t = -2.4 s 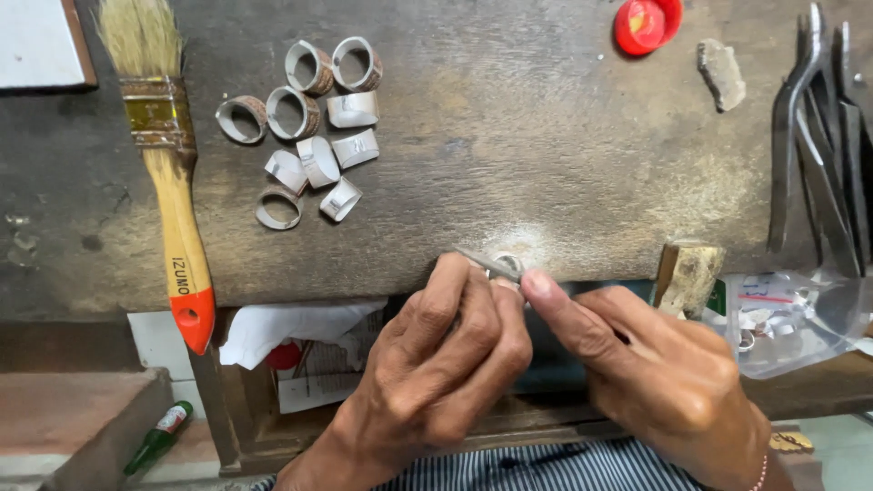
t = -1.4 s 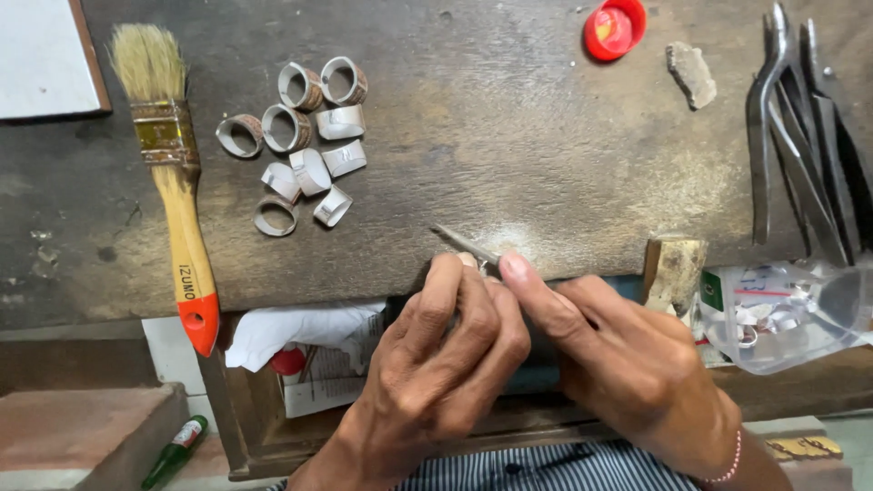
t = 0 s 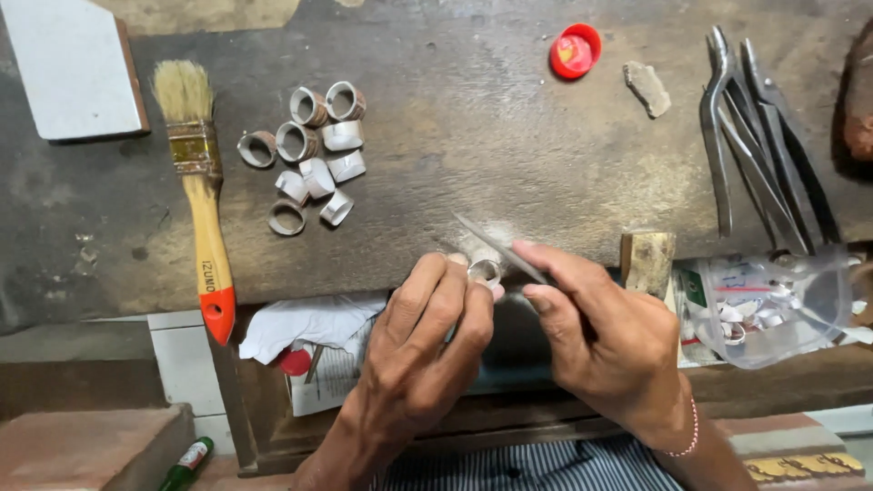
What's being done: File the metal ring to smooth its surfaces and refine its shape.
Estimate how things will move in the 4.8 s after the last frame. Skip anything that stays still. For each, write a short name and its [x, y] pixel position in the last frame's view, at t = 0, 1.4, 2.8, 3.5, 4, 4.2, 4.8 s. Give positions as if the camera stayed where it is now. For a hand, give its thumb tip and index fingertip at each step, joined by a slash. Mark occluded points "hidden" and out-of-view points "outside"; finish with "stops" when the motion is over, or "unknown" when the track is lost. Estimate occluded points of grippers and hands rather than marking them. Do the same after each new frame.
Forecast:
silver metal ring: [484, 273] [484, 288] [487, 291] [509, 305] [491, 292] stops
small metal file with red handle: [516, 261] [508, 270] [522, 264] [555, 256] [552, 243] [551, 244] [541, 252]
left hand: [495, 302]/[485, 288] [470, 319]/[428, 258] [487, 317]/[462, 261] [512, 334]/[505, 322] [504, 326]/[465, 270] stops
right hand: [538, 291]/[529, 251] [508, 304]/[514, 285] [530, 299]/[519, 284] [551, 284]/[538, 275] [551, 279]/[532, 264] [551, 279]/[532, 264] [543, 286]/[527, 268]

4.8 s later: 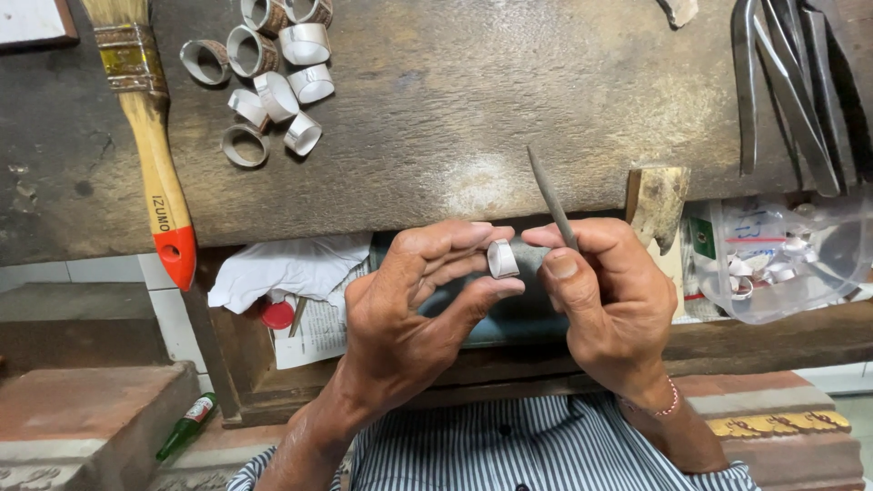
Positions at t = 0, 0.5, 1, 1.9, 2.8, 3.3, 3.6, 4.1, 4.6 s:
silver metal ring: [501, 258] [498, 262] [500, 266] [496, 236] [503, 237] [502, 233] [496, 239] [494, 236] [504, 237]
small metal file with red handle: [558, 215] [531, 228] [532, 235] [556, 252] [549, 247] [524, 236] [515, 243] [514, 238] [526, 256]
left hand: [517, 292]/[478, 232] [492, 285]/[487, 233] [508, 302]/[491, 245] [508, 267]/[487, 195] [518, 255]/[483, 220] [518, 249]/[483, 220] [513, 254]/[480, 228] [511, 256]/[490, 251] [520, 262]/[501, 249]
right hand: [559, 252]/[541, 233] [538, 264]/[526, 240] [538, 268]/[530, 244] [567, 287]/[559, 249] [578, 295]/[575, 254] [577, 283]/[552, 242] [572, 295]/[545, 252] [571, 295]/[545, 252] [594, 308]/[564, 268]

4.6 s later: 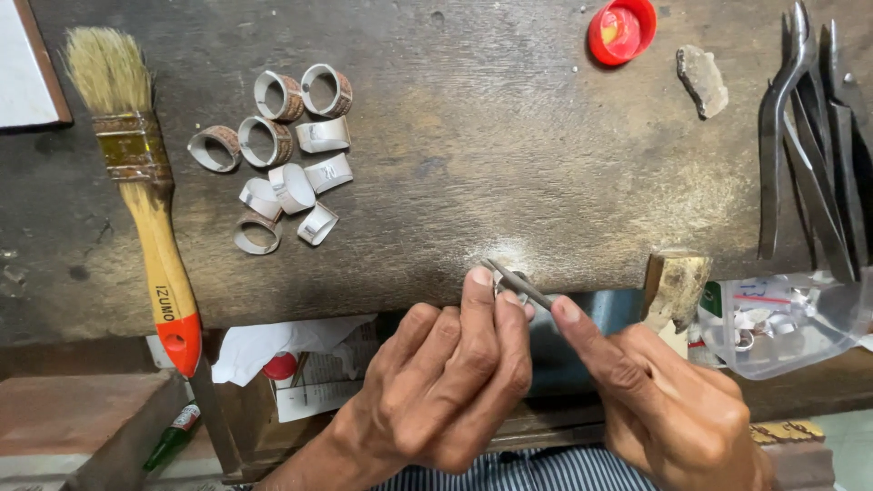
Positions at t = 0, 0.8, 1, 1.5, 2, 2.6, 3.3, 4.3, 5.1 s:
silver metal ring: [514, 286] [507, 294] [508, 295] [504, 293] [500, 294] [497, 305] [497, 297] [496, 289] [490, 283]
small metal file with red handle: [532, 293] [531, 300] [532, 301] [514, 282] [531, 304] [531, 308] [504, 285] [487, 260] [485, 256]
left hand: [531, 314]/[511, 298] [522, 311]/[482, 287] [526, 309]/[484, 289] [510, 291]/[482, 307] [517, 313]/[482, 297] [511, 331]/[480, 306] [507, 318]/[482, 308] [509, 313]/[478, 289] [499, 308]/[472, 293]
right hand: [602, 350]/[574, 311] [613, 362]/[567, 320] [632, 368]/[569, 321] [620, 340]/[550, 305] [614, 363]/[566, 320] [603, 362]/[568, 323] [599, 340]/[540, 301] [600, 300]/[522, 273] [596, 302]/[519, 272]

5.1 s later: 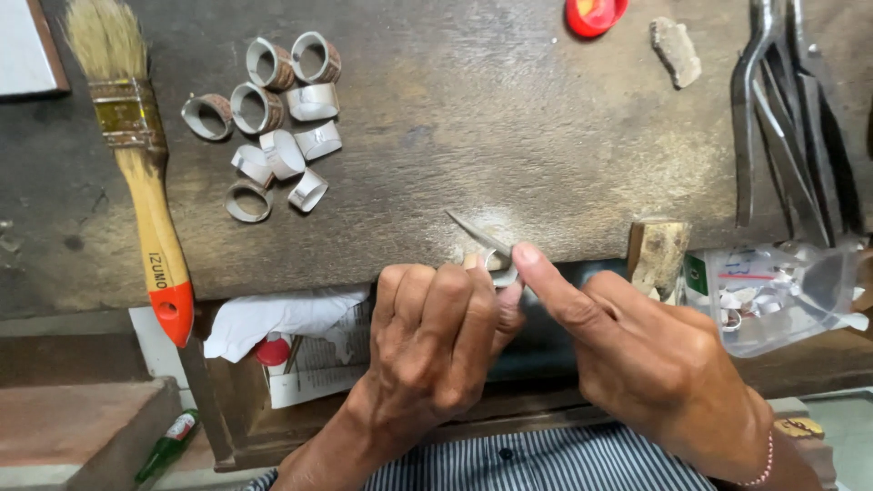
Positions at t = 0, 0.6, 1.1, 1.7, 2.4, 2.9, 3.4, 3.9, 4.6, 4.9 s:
silver metal ring: [501, 266] [500, 260] [499, 262] [498, 258] [504, 259] [546, 276] [530, 279] [524, 276] [516, 266] [509, 263]
small metal file with red handle: [494, 244] [535, 265] [535, 269] [522, 280] [518, 229] [571, 237] [562, 243] [553, 254] [541, 267] [531, 270]
left hand: [511, 289]/[483, 278] [510, 285]/[484, 273] [515, 285]/[478, 269] [507, 283]/[479, 268] [513, 274]/[486, 259] [553, 322]/[532, 290] [530, 304]/[517, 258] [525, 295]/[521, 262] [515, 308]/[516, 240] [511, 301]/[511, 238]
right hand: [602, 286]/[527, 257] [623, 318]/[576, 282] [600, 329]/[576, 284] [605, 328]/[561, 289] [562, 281]/[550, 223] [565, 263]/[554, 250] [552, 265]/[547, 246] [544, 268]/[542, 242] [524, 286]/[544, 268] [527, 277]/[529, 267]

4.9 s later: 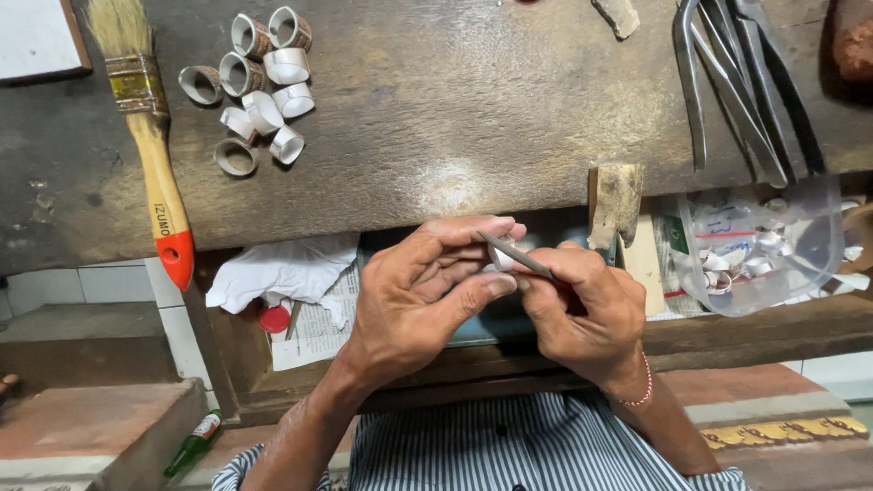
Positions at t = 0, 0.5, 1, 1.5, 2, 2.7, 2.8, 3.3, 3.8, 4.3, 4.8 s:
silver metal ring: [502, 254] [500, 253] [499, 256] [487, 254] [501, 247] [598, 232] [581, 236] [534, 236] [541, 231] stops
small metal file with red handle: [528, 262] [504, 204] [509, 195] [524, 198] [557, 233] [655, 257] [643, 260] [570, 234] [559, 242] [565, 241] [575, 233]
left hand: [505, 289]/[503, 230] [505, 286]/[501, 230] [504, 288]/[501, 234] [502, 280]/[488, 228] [515, 271]/[492, 220] [603, 254]/[606, 209] [586, 249]/[581, 211] [563, 254]/[529, 214] stops
right hand: [524, 269]/[525, 260] [536, 250]/[537, 206] [542, 246]/[535, 206] [546, 254]/[548, 213] [580, 286]/[582, 237] [677, 315]/[686, 271] [675, 322]/[673, 275] [600, 305]/[593, 257] [603, 299]/[587, 256] [608, 297]/[589, 254] [620, 301]/[599, 259]

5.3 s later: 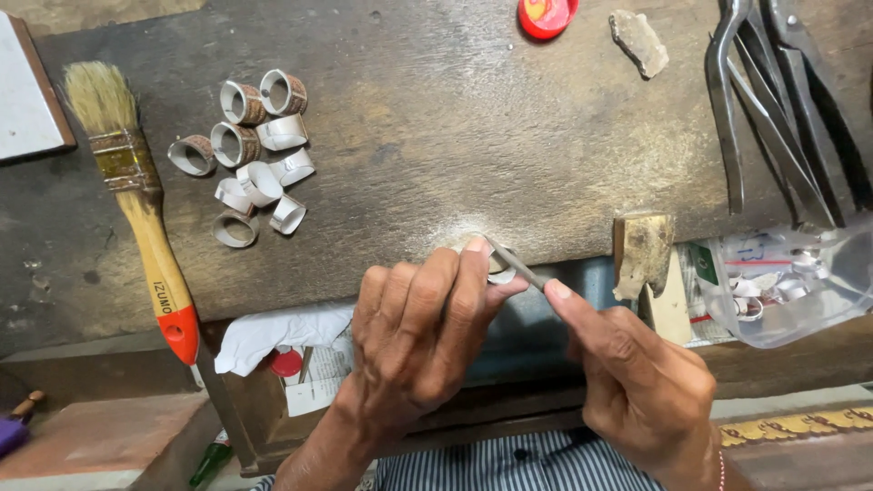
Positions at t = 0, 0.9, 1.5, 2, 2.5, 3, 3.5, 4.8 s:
silver metal ring: [499, 265] [492, 267] [493, 273] [493, 277] [499, 277] [492, 273] [485, 267] [480, 261]
small metal file with red handle: [528, 274] [518, 273] [501, 261] [508, 259] [510, 268] [499, 263] [483, 240] [475, 230]
left hand: [524, 286]/[482, 249] [509, 282]/[474, 256] [507, 286]/[475, 266] [502, 294]/[478, 261] [502, 285]/[480, 268] [500, 289]/[478, 267] [496, 289]/[472, 264] [483, 281]/[470, 262]
right hand: [585, 329]/[558, 292] [608, 319]/[549, 288] [590, 305]/[534, 271] [588, 311]/[534, 279] [581, 318]/[543, 287] [575, 311]/[528, 282] [567, 292]/[509, 254] [560, 281]/[501, 242]

